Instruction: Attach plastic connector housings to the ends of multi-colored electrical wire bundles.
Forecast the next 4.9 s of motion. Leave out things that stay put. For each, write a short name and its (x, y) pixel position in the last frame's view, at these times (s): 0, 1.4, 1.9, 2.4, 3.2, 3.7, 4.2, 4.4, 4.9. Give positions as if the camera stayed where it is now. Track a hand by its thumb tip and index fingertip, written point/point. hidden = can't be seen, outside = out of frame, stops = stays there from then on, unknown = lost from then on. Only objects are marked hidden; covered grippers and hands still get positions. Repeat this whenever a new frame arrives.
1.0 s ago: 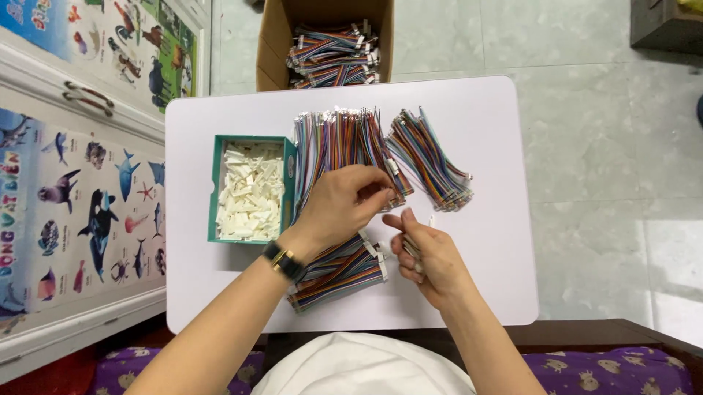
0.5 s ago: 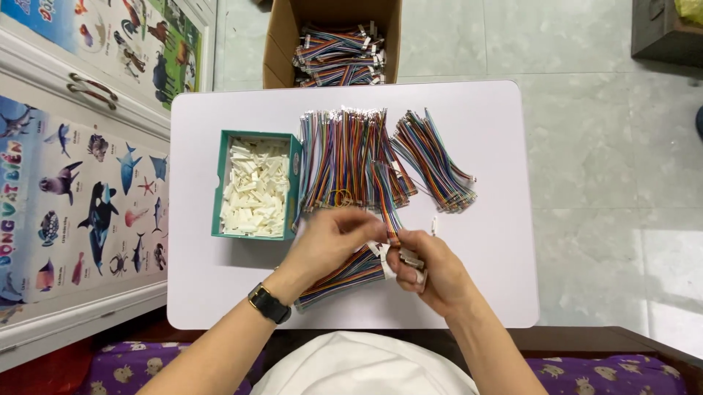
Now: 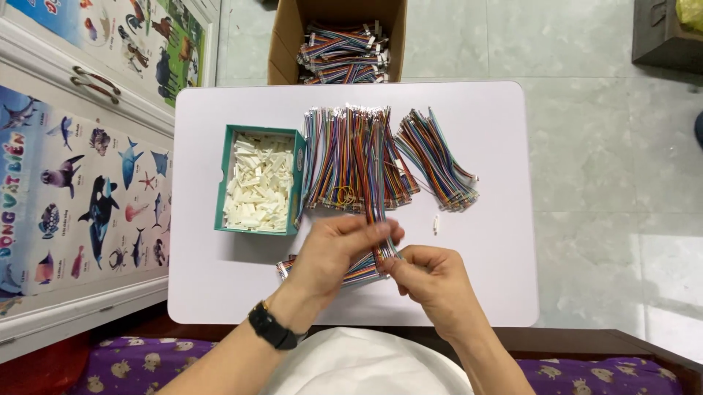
multi-colored ribbon wire bundle: (377, 217) (379, 299) (373, 293) (350, 298) (346, 299) (332, 303) (331, 304) (331, 301) (329, 296)
white plastic connector housing: hidden hidden hidden hidden hidden (402, 293) (401, 287) (401, 288) (401, 278)
bunch of white connector housings: hidden (451, 288) (441, 284) (434, 281) (433, 272) hidden hidden hidden (444, 281)
left hand: (385, 230)/(393, 231) (414, 267)/(420, 267) (408, 256)/(419, 260) (391, 271)/(401, 275) (390, 287)/(395, 296) (381, 303)/(383, 314) (385, 299)/(380, 313) (382, 301)/(381, 310) (385, 292)/(384, 301)
right hand: (385, 263)/(394, 283) (436, 235)/(432, 264) (421, 234)/(411, 241) (423, 258)/(411, 237) (409, 279)/(400, 260) (415, 296)/(401, 285) (410, 288)/(400, 281) stops

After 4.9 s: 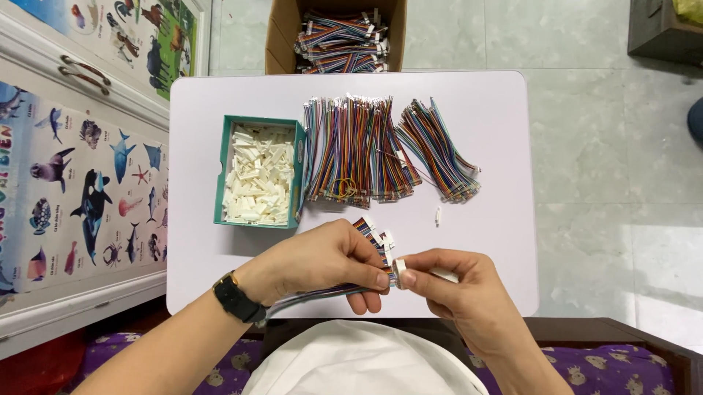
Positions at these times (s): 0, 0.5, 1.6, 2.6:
left hand: (384, 287)/(383, 296) (383, 287)/(384, 297) (388, 255)/(396, 267) (388, 264)/(389, 275)
right hand: (406, 282)/(397, 272) (411, 286)/(402, 276) (413, 266)/(403, 256) (409, 272)/(402, 266)

